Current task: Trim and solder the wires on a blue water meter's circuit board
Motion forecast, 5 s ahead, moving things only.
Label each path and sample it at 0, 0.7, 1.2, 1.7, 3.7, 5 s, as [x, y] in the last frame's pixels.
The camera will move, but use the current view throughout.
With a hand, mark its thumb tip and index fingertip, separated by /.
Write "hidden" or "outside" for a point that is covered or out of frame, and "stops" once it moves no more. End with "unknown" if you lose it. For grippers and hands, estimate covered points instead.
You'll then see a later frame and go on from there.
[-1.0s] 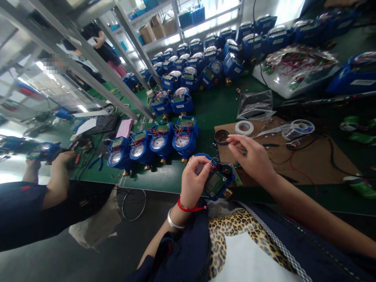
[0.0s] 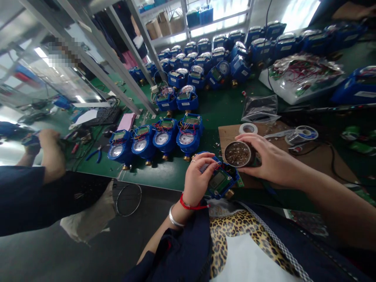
round tin of solder flux: [239, 154] [230, 170] [246, 134] [234, 140] [237, 138] [237, 138]
black soldering iron: [332, 109] [332, 109] [332, 109] [332, 109] [343, 144] [303, 155]
right hand: [238, 166]/[237, 141] [233, 178]/[220, 160] [239, 148]/[245, 124] [233, 147]/[234, 133] [318, 137]/[332, 134] [267, 154]/[268, 153]

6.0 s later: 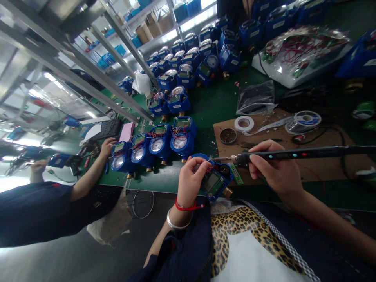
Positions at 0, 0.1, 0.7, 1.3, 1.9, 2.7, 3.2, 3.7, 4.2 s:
black soldering iron: [287, 155] [288, 155] [291, 155] [309, 152] [312, 149] [370, 126] [339, 112] [305, 97] [305, 97]
left hand: [208, 162]/[210, 166] [208, 162]/[210, 166] [208, 163]/[210, 166] [207, 163]/[209, 166] [206, 167]/[209, 171] [207, 170]/[210, 172] [206, 171]/[209, 172] [204, 171]/[206, 174] [204, 171]/[206, 174]
right hand: [249, 157]/[252, 156] [249, 157]/[253, 155] [253, 155]/[256, 154] [277, 150]/[281, 147] [292, 149]/[296, 143] [347, 125]/[352, 121] unknown

